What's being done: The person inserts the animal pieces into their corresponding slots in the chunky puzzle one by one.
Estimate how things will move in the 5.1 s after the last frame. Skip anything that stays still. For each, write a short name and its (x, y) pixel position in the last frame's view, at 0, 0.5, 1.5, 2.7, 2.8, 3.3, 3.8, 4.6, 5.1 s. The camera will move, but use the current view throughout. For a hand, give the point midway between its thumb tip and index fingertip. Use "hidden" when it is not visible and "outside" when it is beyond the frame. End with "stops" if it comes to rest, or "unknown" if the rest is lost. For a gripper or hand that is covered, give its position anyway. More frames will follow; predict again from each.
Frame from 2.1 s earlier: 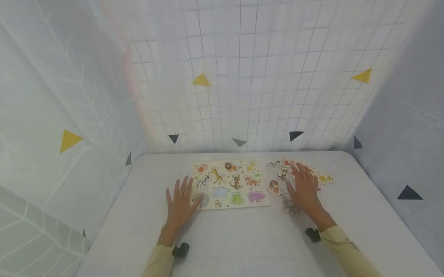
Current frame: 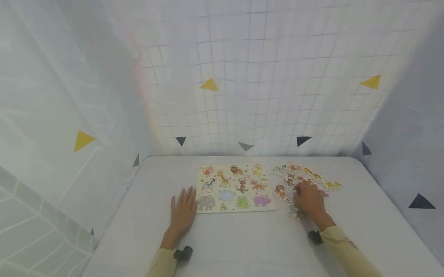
light blue rhino puzzle piece: (291, 192) (289, 190) (243, 190) (223, 195) (222, 195) (223, 196) stops
right hand: (301, 191) (296, 186) (250, 189) (230, 193) (230, 193) (230, 195) (234, 192) (271, 185) (282, 191)

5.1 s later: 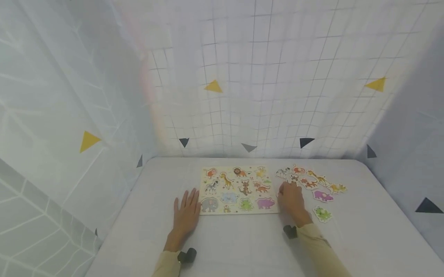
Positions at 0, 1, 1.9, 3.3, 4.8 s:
lion puzzle piece: hidden (283, 192) (264, 184) (243, 171) (238, 171)
right hand: (285, 193) (290, 193) (270, 186) (249, 171) (245, 170)

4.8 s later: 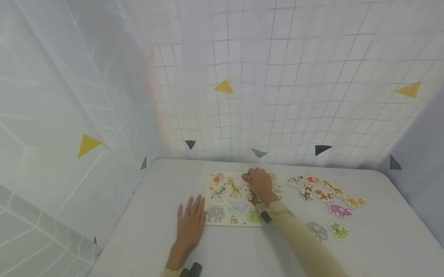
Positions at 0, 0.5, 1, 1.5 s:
right hand: (254, 177) (254, 177) (254, 178) (269, 178)

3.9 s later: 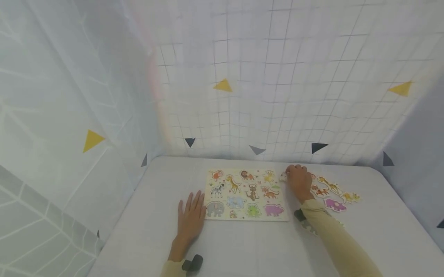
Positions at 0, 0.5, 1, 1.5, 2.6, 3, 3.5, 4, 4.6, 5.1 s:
zebra puzzle piece: (284, 177) (268, 176) (252, 178) (234, 182) (216, 190) (215, 190) (214, 190) (215, 190) stops
right hand: (294, 172) (277, 171) (259, 175) (240, 180) (223, 186) (222, 185) (221, 186) (225, 185) (246, 181) (267, 176)

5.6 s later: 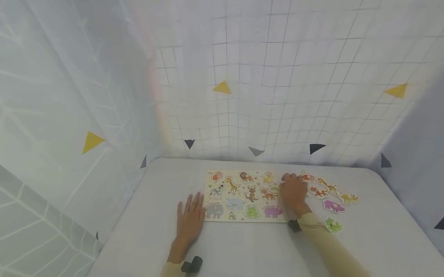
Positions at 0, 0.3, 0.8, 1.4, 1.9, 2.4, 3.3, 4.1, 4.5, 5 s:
brown deer puzzle piece: (301, 189) (300, 189) (299, 189) (299, 186) (281, 186) (258, 190) (251, 193) stops
right hand: (288, 181) (299, 183) (306, 187) (306, 186) (288, 185) (265, 190) (256, 192) (256, 192) (270, 187) (295, 183)

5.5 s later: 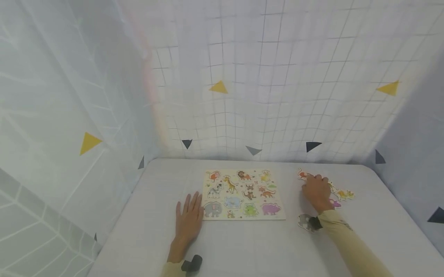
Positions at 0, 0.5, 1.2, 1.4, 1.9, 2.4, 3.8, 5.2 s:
orange tiger puzzle piece: hidden hidden hidden hidden (313, 187) (312, 187) (278, 185) (265, 192)
right hand: (313, 183) (317, 186) (313, 185) (315, 184) (321, 188) (321, 187) (283, 185) (271, 192)

